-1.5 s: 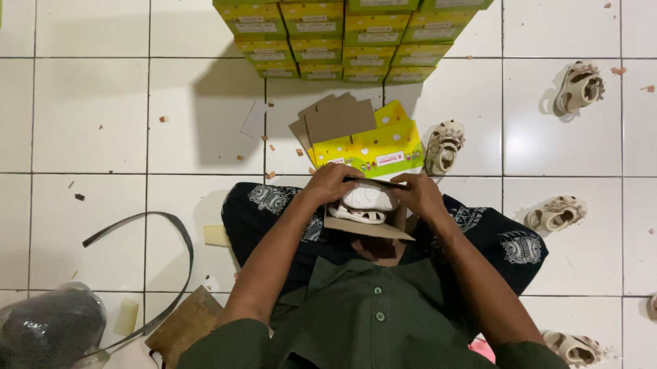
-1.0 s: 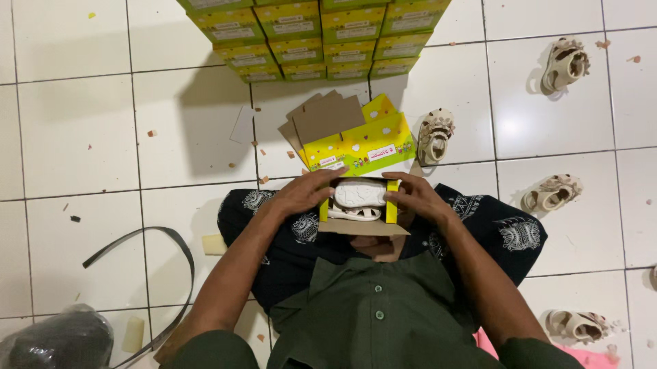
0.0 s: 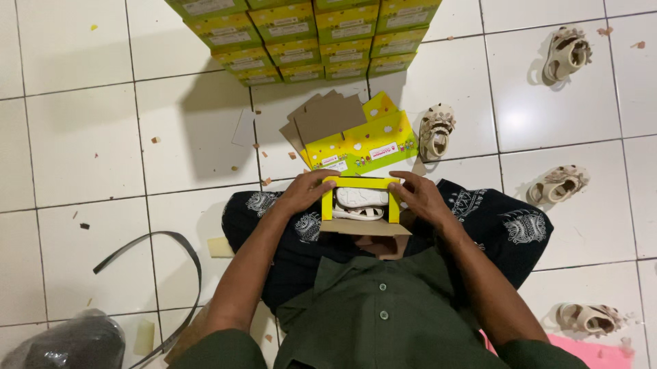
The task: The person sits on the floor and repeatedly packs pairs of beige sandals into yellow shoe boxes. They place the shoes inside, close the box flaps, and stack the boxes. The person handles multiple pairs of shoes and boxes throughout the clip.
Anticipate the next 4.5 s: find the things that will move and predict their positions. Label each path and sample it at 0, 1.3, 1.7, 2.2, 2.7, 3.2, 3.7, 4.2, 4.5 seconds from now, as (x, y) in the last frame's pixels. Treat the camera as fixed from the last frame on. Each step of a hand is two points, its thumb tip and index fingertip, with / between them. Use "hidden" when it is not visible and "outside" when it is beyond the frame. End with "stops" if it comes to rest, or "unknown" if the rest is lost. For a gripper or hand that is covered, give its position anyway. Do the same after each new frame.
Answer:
yellow and green shoe box: (361, 204) (362, 205) (361, 204) (361, 209) outside outside outside outside hidden
left hand: (337, 183)/(342, 173) (348, 184)/(352, 177) (349, 181)/(350, 177) (354, 188)/(353, 184) (173, 51)/(178, 39) outside (160, 47)/(153, 33) (340, 169)/(324, 161) (332, 174)/(320, 165)
right hand: (390, 185)/(392, 173) (379, 190)/(375, 182) (378, 186)/(378, 177) (375, 204)/(380, 187) (442, 37)/(426, 22) outside (468, 4)/outside (407, 168)/(414, 145) (410, 168)/(432, 149)

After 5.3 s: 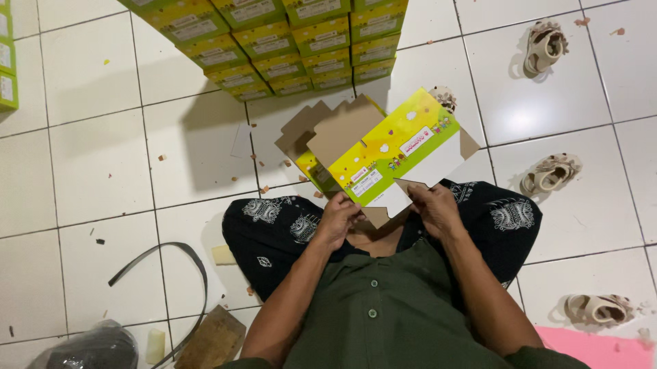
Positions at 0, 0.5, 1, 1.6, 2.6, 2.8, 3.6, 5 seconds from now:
yellow and green shoe box: (392, 152) (397, 146) (350, 154) (351, 152) (366, 153) (362, 152) (359, 152) (361, 162)
left hand: (360, 204)/(360, 196) (364, 206)/(364, 197) (345, 158)/(321, 94) (326, 165)/(315, 155) (347, 157)/(323, 127) (347, 155)/(322, 121) (354, 147)/(319, 118) (345, 165)/(337, 142)
right hand: (410, 183)/(410, 180) (415, 184)/(413, 180) (385, 166)/(382, 159) (368, 135)/(347, 119) (397, 136)/(386, 101) (389, 150)/(401, 118) (370, 162)/(389, 121) (413, 152)/(390, 154)

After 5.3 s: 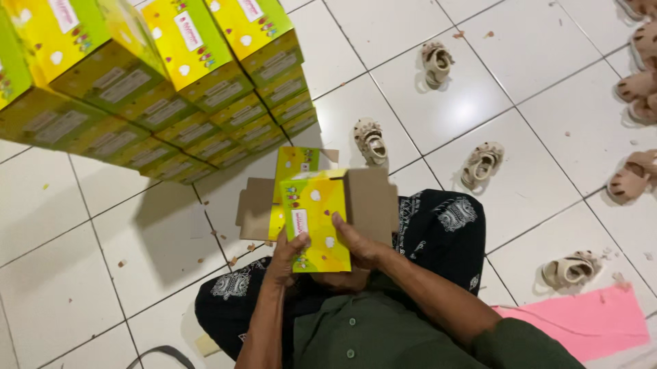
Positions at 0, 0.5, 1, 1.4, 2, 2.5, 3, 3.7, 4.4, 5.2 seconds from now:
yellow and green shoe box: (320, 221) (271, 193) (244, 187) (244, 187) (290, 202) (286, 202) (281, 200) (233, 212) (203, 216) (195, 216)
beige sandal: (572, 270) (572, 270) (572, 270) (572, 260) (509, 166) (509, 167) (506, 172) (505, 172) (500, 163) (337, 201)
beige sandal: (481, 164) (481, 164) (481, 164) (481, 164) (481, 163) (481, 165) (478, 173) (473, 172) (477, 162) (305, 229)
left hand: (300, 236)/(299, 223) (262, 237)/(273, 226) (267, 238)/(272, 232) (259, 223)/(235, 198) (287, 226)/(287, 216) (283, 230)/(284, 218) (282, 228)/(281, 219) (238, 240)/(236, 233) (215, 238)/(213, 232) (283, 215)/(314, 200)
right hand: (337, 211)/(315, 219) (280, 243)/(277, 237) (500, 223)/(510, 215) (558, 252)/(559, 268) (474, 160)/(493, 174) (485, 169)/(501, 174) (483, 180)/(498, 183) (484, 181)/(516, 171) (488, 173)/(492, 180) (367, 195)/(363, 186)

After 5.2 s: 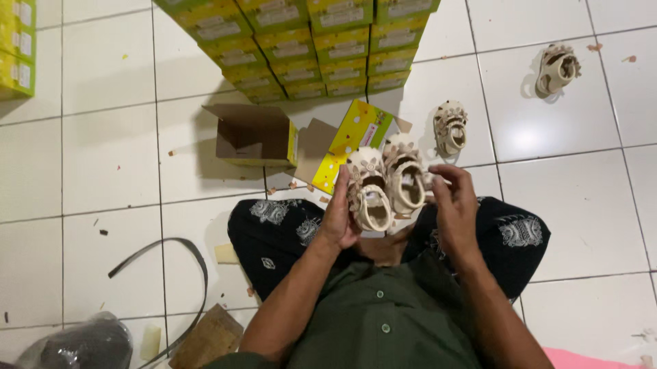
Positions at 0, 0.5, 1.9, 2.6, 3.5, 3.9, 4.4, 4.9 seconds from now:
yellow and green shoe box: (256, 136) (256, 136) (256, 136) (256, 136) (256, 136) (266, 142) (342, 151) (343, 141)
beige sandal: (404, 174) (401, 171) (398, 221) (397, 225) (421, 200) (388, 178) (336, 136) (336, 139)
beige sandal: (369, 189) (365, 187) (366, 223) (364, 224) (352, 196) stops
left hand: (345, 168)/(379, 166) (339, 165)/(374, 162) (345, 201)/(371, 199) (347, 201)/(374, 202) (354, 178)/(354, 178) (232, 148)/(232, 146) (307, 152)/(308, 152) (314, 154)/(310, 158)
right hand: (440, 180)/(436, 170) (422, 178)/(424, 159) (422, 213)/(417, 208) (415, 203)/(407, 220) (439, 191)/(424, 190) (405, 173)/(399, 165) (353, 149)/(348, 128) (350, 145)/(354, 146)

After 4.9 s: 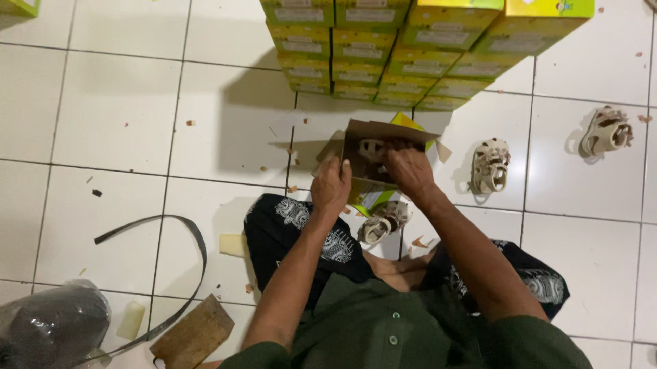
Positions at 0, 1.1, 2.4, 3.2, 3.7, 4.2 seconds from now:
yellow and green shoe box: (382, 156) (380, 161) (370, 166) (393, 236) stops
beige sandal: (374, 151) (382, 154) (387, 158) (384, 240) stops
beige sandal: (384, 221) (385, 195) (367, 167) (398, 226) stops
left hand: (347, 161)/(340, 163) (370, 173)/(375, 185) (369, 177)/(342, 169) (381, 212)/(386, 201) (378, 211)/(389, 198) (370, 229)/(382, 201)
right hand: (385, 160)/(389, 161) (405, 212)/(401, 181) (411, 150)/(412, 144) (412, 219)/(419, 202) (425, 234)/(422, 206) (419, 229)/(420, 208)

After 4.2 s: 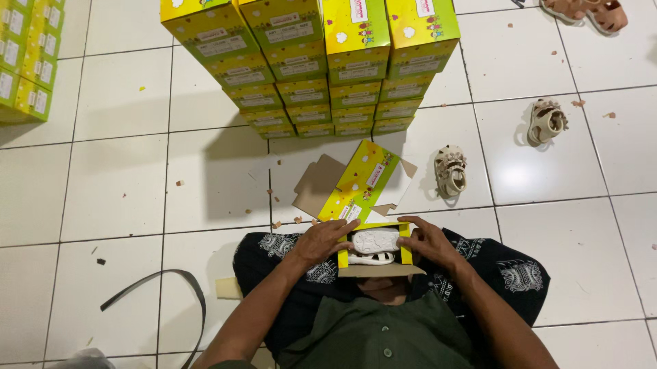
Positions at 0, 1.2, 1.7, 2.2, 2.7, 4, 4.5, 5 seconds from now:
left hand: (354, 248)/(360, 221) (355, 229)/(360, 222) (362, 232)/(367, 223) (365, 228)/(368, 223) (367, 228)/(368, 225) (367, 230)/(371, 225) (365, 227)/(365, 224) (363, 234)/(364, 231)
right hand: (400, 240)/(398, 221) (398, 241)/(395, 228) (390, 234)/(387, 224) (392, 229)/(388, 224) (394, 229)/(390, 223) (393, 232)/(388, 227) (387, 229)/(386, 227) (384, 247)/(386, 225)

